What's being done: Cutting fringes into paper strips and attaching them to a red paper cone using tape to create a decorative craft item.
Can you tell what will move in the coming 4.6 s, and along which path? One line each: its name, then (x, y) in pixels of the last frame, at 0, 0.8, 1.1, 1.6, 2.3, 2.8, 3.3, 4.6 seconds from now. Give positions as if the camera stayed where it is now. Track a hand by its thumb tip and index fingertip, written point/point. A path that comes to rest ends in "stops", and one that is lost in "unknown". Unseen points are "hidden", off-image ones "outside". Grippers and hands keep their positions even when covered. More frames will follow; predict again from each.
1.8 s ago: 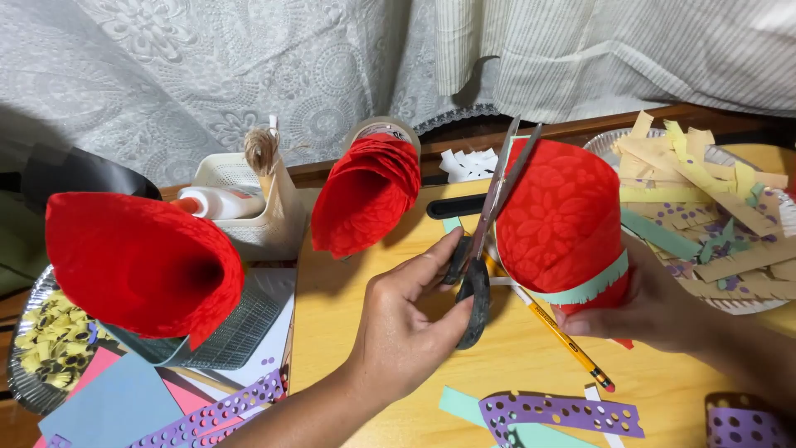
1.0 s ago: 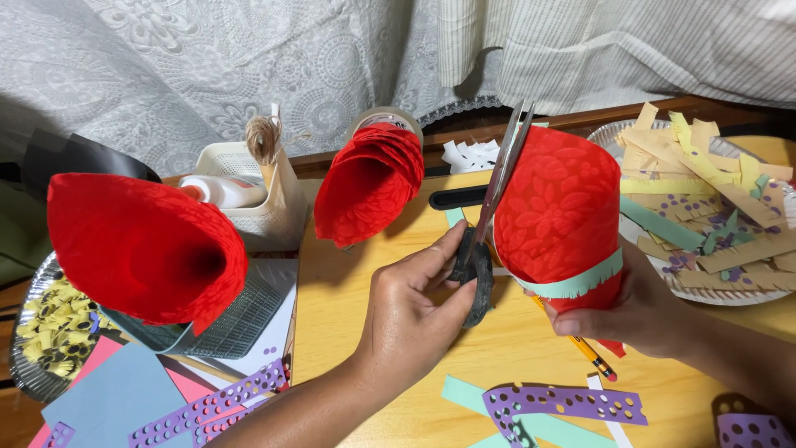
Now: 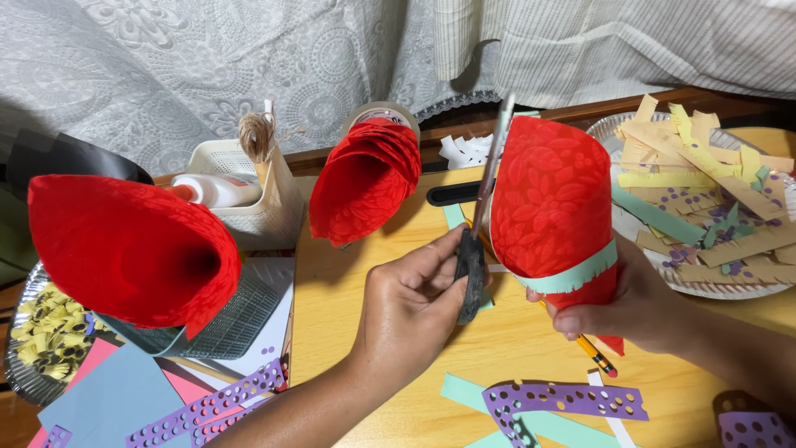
black-handled scissors: (478, 224) (419, 204) (432, 234) (451, 252) (467, 347) (486, 346) stops
red paper cone with mint fringe: (556, 218) (577, 224) (591, 240) (607, 195) (605, 195) (566, 239) (567, 238) (570, 252)
left hand: (481, 273)/(475, 225) (455, 255)/(439, 212) (442, 298)/(444, 243) (415, 294)/(444, 264) (412, 341)/(418, 340) (480, 285)/(494, 283) (466, 270)/(471, 270) (501, 298)/(506, 290)
right hand: (556, 321)/(539, 278) (603, 191)/(591, 169) (635, 181)/(607, 179) (632, 169)/(626, 142) (634, 174)/(618, 137) (595, 205)/(576, 178) (619, 188)/(584, 175) (579, 263)/(568, 264)

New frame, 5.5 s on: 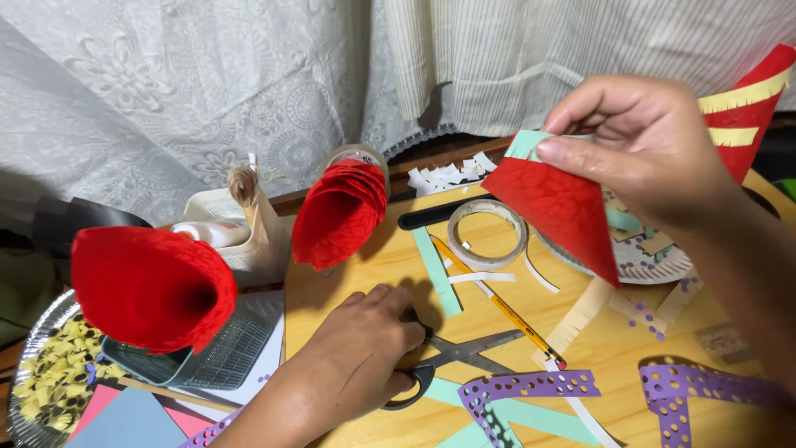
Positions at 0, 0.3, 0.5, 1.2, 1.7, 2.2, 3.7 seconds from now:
black-handled scissors: (448, 353) (444, 353) (430, 342) (403, 239) (415, 244) (419, 252) (393, 289)
red paper cone with mint fringe: (560, 205) (546, 202) (530, 184) (529, 206) (520, 214) (522, 226) (614, 190)
left hand: (406, 386)/(406, 352) (404, 375)/(402, 359) (402, 347)/(404, 335) (404, 279)/(397, 218) (402, 291)/(405, 224) (400, 302)/(408, 227) (358, 321)/(375, 287)
right hand: (541, 153)/(547, 138) (512, 143)/(515, 128) (499, 119)/(514, 93) (508, 159)/(500, 142) (498, 176)/(495, 168) (506, 187)/(492, 188) (595, 74)/(595, 70)

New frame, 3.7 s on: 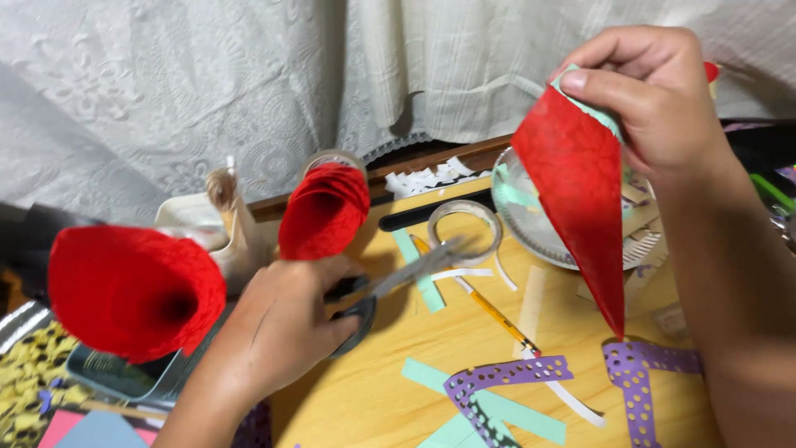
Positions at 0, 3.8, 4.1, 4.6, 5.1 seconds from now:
black-handled scissors: (381, 287) (404, 310) stops
red paper cone with mint fringe: (580, 187) (577, 226) stops
short mint green paper strip: (419, 270) (424, 276) (434, 285) (445, 280) (434, 279)
left hand: (346, 322)/(360, 289) (388, 270)/(415, 255) (409, 277)/(434, 251) (421, 288)/(453, 270) (411, 277)/(430, 261)
right hand: (560, 80)/(560, 76) (527, 132)/(517, 130) (511, 145)/(497, 145) (467, 234)/(452, 238) (438, 248)/(429, 249)

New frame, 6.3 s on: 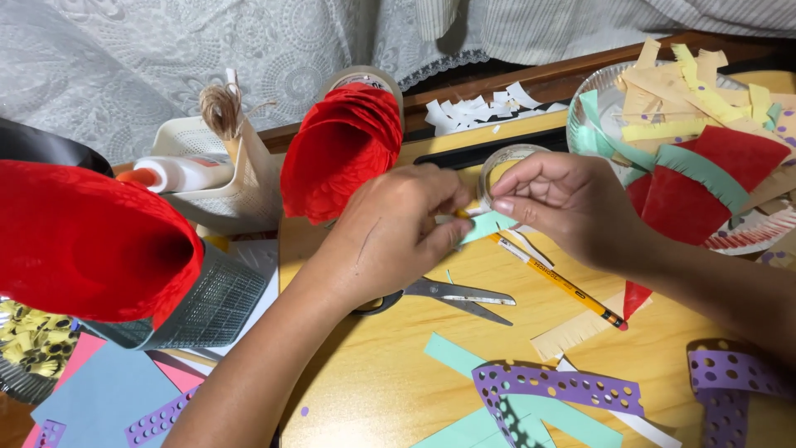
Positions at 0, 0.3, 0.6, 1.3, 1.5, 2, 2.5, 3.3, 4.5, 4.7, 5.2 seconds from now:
black-handled scissors: (423, 287) (423, 287) (423, 287) (426, 291) (421, 285) (457, 237) (549, 190) (503, 122) (514, 188) (519, 190) (533, 199)
short mint green paper strip: (485, 225) (470, 214) (467, 199) (484, 146) (484, 138) (510, 110) outside (560, 117) (595, 147) (583, 160) (579, 171)
left hand: (461, 228)/(463, 210) (455, 221)/(462, 219) (440, 217)/(435, 183) (365, 294)/(403, 284) (366, 294)/(374, 284) (421, 292)/(423, 280) (544, 227)/(528, 154) (532, 175)/(495, 124) (473, 233)/(485, 176) (475, 232)/(498, 178) (487, 243)/(512, 176)
right hand: (502, 205)/(493, 190) (507, 201)/(492, 189) (504, 199)/(496, 190) (520, 164)/(519, 153) (528, 159)/(519, 137) (543, 138)/(543, 131) (650, 49)/(651, 22) (593, 165)/(568, 161) (600, 149)/(589, 159) (589, 169)/(577, 159) (584, 179)/(591, 168)

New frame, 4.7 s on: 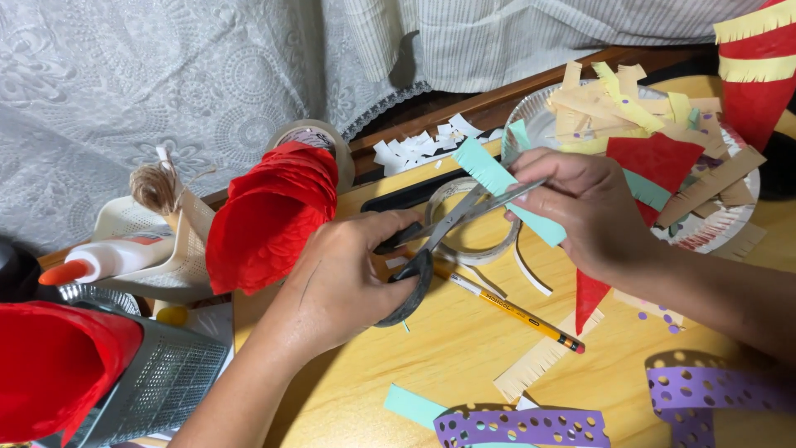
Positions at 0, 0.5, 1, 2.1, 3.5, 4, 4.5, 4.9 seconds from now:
black-handled scissors: (435, 236) (451, 245) (455, 246) (455, 241) (451, 242) stops
left hand: (409, 278)/(427, 220) (423, 286)/(440, 217) (431, 288)/(447, 244) (429, 281)/(441, 237) (422, 282)/(437, 235) (417, 284)/(436, 226) (424, 281)/(437, 232) (416, 285)/(435, 228)
right hand: (517, 198)/(503, 191) (515, 207)/(518, 197) (522, 210)/(523, 204) (512, 211)/(515, 212) (511, 208)/(512, 209) (516, 206)/(514, 194) (511, 208)/(511, 207) (514, 204)/(511, 199)

